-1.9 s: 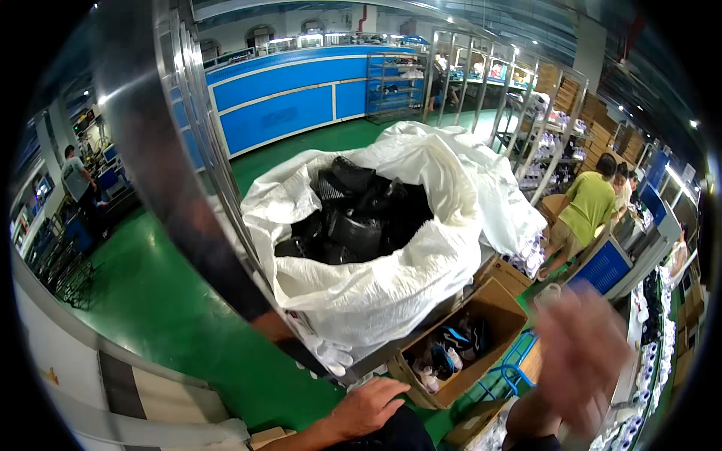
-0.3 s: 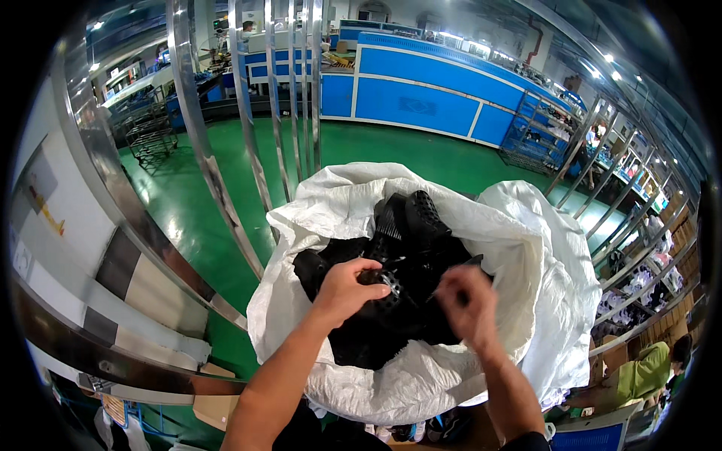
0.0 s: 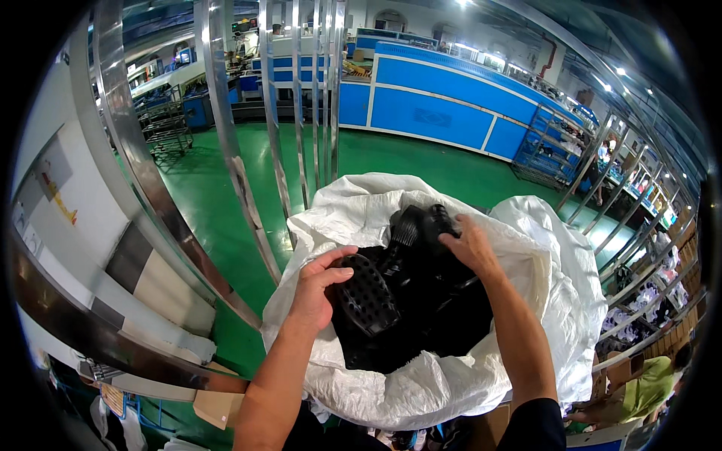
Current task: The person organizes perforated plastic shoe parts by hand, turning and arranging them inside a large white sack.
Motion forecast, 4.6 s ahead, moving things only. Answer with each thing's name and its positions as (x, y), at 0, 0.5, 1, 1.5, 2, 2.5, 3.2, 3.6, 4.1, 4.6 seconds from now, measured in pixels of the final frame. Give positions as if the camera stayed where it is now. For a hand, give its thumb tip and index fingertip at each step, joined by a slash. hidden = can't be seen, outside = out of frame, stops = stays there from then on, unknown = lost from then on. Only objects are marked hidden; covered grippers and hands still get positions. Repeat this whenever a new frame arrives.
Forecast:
stack of black perforated toe caps: (363, 295) (343, 310) (350, 297) (345, 300) (337, 295) (359, 300) (344, 411) outside outside outside
stack of black perforated toe caps: (440, 229) (437, 230) (410, 227) (369, 225) (376, 216) (406, 277) (438, 317) (317, 436) outside outside
left hand: (346, 274)/(355, 250) (332, 286)/(344, 266) (334, 275)/(342, 256) (324, 277)/(335, 261) (316, 274)/(327, 257) (339, 276)/(351, 253) (374, 369)/(368, 330) outside/(312, 400) outside/(266, 449) outside/(271, 450)
right hand: (444, 232)/(459, 221) (429, 216)/(445, 215) (413, 229)/(431, 228) (373, 209)/(376, 207) (362, 209)/(376, 202) (399, 275)/(391, 250) (464, 313)/(435, 265) outside/(325, 405) outside/(268, 444) (365, 428)/(375, 403)

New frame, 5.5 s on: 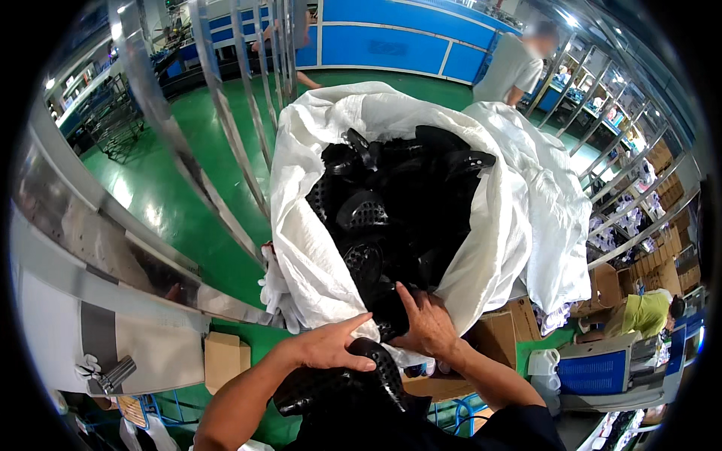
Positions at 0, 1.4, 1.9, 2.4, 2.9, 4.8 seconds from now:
large white woven sack: (395, 214) (388, 224) (402, 219) (394, 218) (377, 209) (377, 209)
stack of black perforated toe caps: (310, 391) (270, 412) (290, 406) (284, 415) (294, 428) (320, 440)
stack of black perforated toe caps: (378, 374) (358, 397) (373, 398) (353, 387) (354, 387) (366, 383)
left hand: (378, 368)/(369, 313) (341, 399)/(347, 359) (360, 400)/(368, 363) (329, 384)/(333, 352) (332, 388)/(328, 359) (343, 396)/(328, 363)
right hand: (396, 341)/(404, 282) (379, 340)/(379, 322) (487, 265)/(482, 270) (428, 319)/(422, 283) (370, 277)/(358, 231) (379, 286)/(348, 251)

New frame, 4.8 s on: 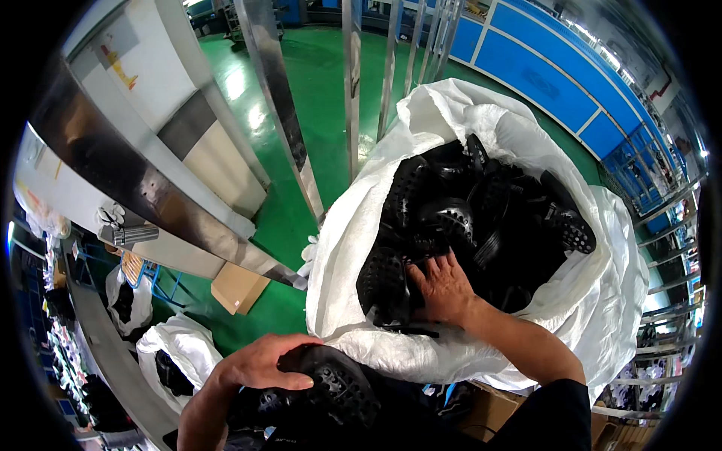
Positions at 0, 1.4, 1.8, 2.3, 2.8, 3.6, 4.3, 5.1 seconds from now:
stack of black perforated toe caps: (262, 406) (243, 405) (225, 406) (212, 412) (327, 374) (333, 297) (311, 343) (339, 339)
stack of black perforated toe caps: (338, 387) (312, 378) (291, 382) (283, 388) (423, 334) (378, 207) (378, 224) (361, 252)
black perforated toe cap piece: hidden hidden (501, 183) (472, 172) stops
left hand: (310, 386)/(320, 347) (273, 382)/(282, 332) (261, 389)/(270, 338) (243, 393)/(263, 332) (400, 315)/(398, 279) (342, 245)/(324, 206) (333, 290)/(317, 267) (350, 293)/(335, 288)
right hand: (413, 306)/(406, 256) (387, 250)/(398, 239) (513, 182)/(514, 179) (457, 272)/(467, 210) (427, 345)/(413, 291) (367, 210)/(383, 177) (381, 211)/(378, 202) (367, 241)/(390, 208)

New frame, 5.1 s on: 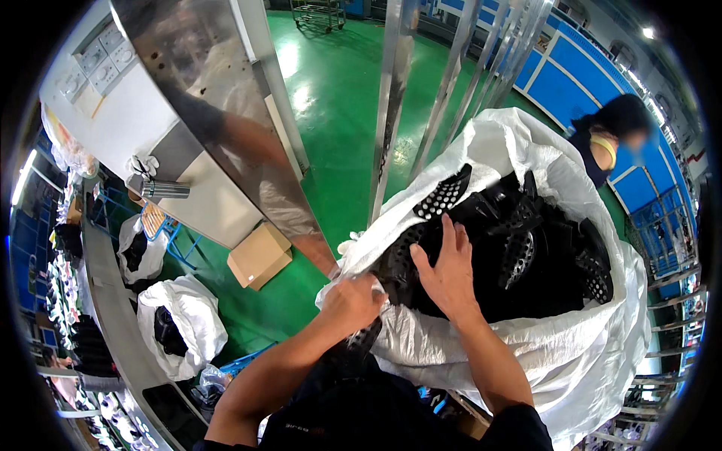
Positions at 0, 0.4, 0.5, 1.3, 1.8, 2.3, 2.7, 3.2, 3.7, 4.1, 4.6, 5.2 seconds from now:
stack of black perforated toe caps: (359, 338) (356, 356) (366, 350) (462, 358) (476, 377) (487, 374) (493, 372) (503, 356) (499, 363) (505, 360) (524, 349) (513, 354)
small stack of black toe caps: hidden hidden hidden hidden hidden hidden hidden (424, 346) (421, 356) (433, 364) (476, 302) (523, 184)
left hand: (380, 297)/(366, 288) (376, 282)/(381, 285) (378, 273)/(387, 283) (407, 365)/(392, 346) (416, 338)/(401, 313) (390, 329)/(400, 307) (494, 253)/(523, 228) (402, 343)/(406, 339) (394, 363)/(419, 337) (410, 372)/(439, 343) (483, 299)/(457, 303) (533, 192)/(511, 196)
right hand: (412, 251)/(438, 224) (396, 292)/(418, 245) (402, 335)/(427, 273) (460, 359)/(480, 328) (482, 378)/(487, 352) (500, 377)/(495, 346) (509, 373)/(497, 347) (526, 360)/(512, 338) (522, 365)/(509, 340) (535, 360)/(516, 342) (555, 353)/(537, 340) (539, 358)/(519, 345)

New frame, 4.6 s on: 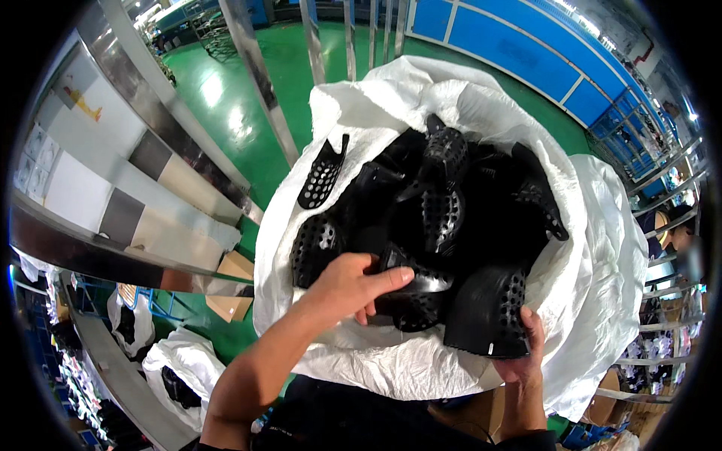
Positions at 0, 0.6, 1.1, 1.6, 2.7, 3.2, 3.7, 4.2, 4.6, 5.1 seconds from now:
stack of black perforated toe caps: (487, 312) (475, 321) (468, 324) (462, 319) (444, 360) (510, 275) (392, 279) (394, 253) (396, 263) (421, 274)
small stack of black toe caps: (413, 276) (431, 131) (418, 135) stops
small stack of black toe caps: (370, 189) (367, 173) (365, 160) (358, 181) stops
stack of black perforated toe caps: (380, 269) (380, 269) (380, 269) (387, 269) (375, 293) (372, 291) (368, 306) (375, 292) (372, 295) (369, 295)
left hand: (409, 275)/(389, 284) (435, 137)/(418, 150) (368, 188)/(337, 153) (372, 298)/(389, 258) (368, 261)/(394, 232) (383, 333)/(375, 334) (361, 334)/(341, 330) (370, 322)/(360, 318) (370, 320)/(366, 312) (366, 321)/(335, 308)
right hand: (528, 308)/(501, 299) (507, 319)/(483, 308) (496, 326)/(483, 291) (482, 325)/(476, 289) (451, 377)/(447, 318) (503, 289)/(521, 237) (411, 299)/(392, 245) (381, 255)/(384, 243) (392, 266)/(385, 248) (430, 275)/(401, 257)

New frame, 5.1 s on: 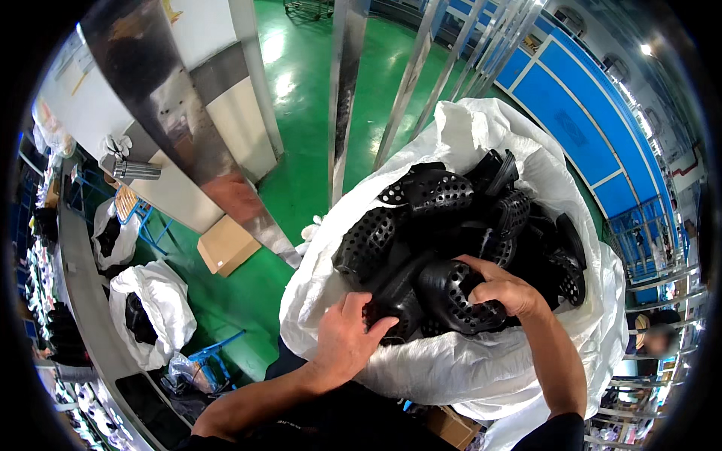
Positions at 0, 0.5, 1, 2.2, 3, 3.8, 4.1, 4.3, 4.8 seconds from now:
large white woven sack: (451, 254) (451, 254) (451, 254) (456, 252) (464, 261) stops
stack of black perforated toe caps: (460, 295) (483, 269) (472, 305) (461, 332) (466, 333) (456, 400) (454, 394) (457, 395) (484, 350)
stack of black perforated toe caps: (398, 299) (422, 283) (416, 275) (405, 269) stops
single black perforated toe cap: hidden (421, 332) (421, 332) (421, 332) hidden (439, 344) (442, 342) (445, 340) (383, 352)
left hand: (390, 322)/(367, 300) (433, 249)/(417, 235) (410, 323)/(412, 267) (362, 329)/(369, 294) (348, 299)/(351, 278) (409, 345)/(418, 330) (421, 334)/(436, 321) (432, 345)/(440, 334) (360, 370)/(376, 357)
right hand: (474, 299)/(443, 274) (496, 265)/(478, 250) (490, 303)/(480, 274) (495, 336)/(486, 312) (498, 342)/(487, 314) (459, 398)/(476, 384) (460, 393)/(470, 379) (466, 392)/(472, 377) (502, 359)/(502, 325)

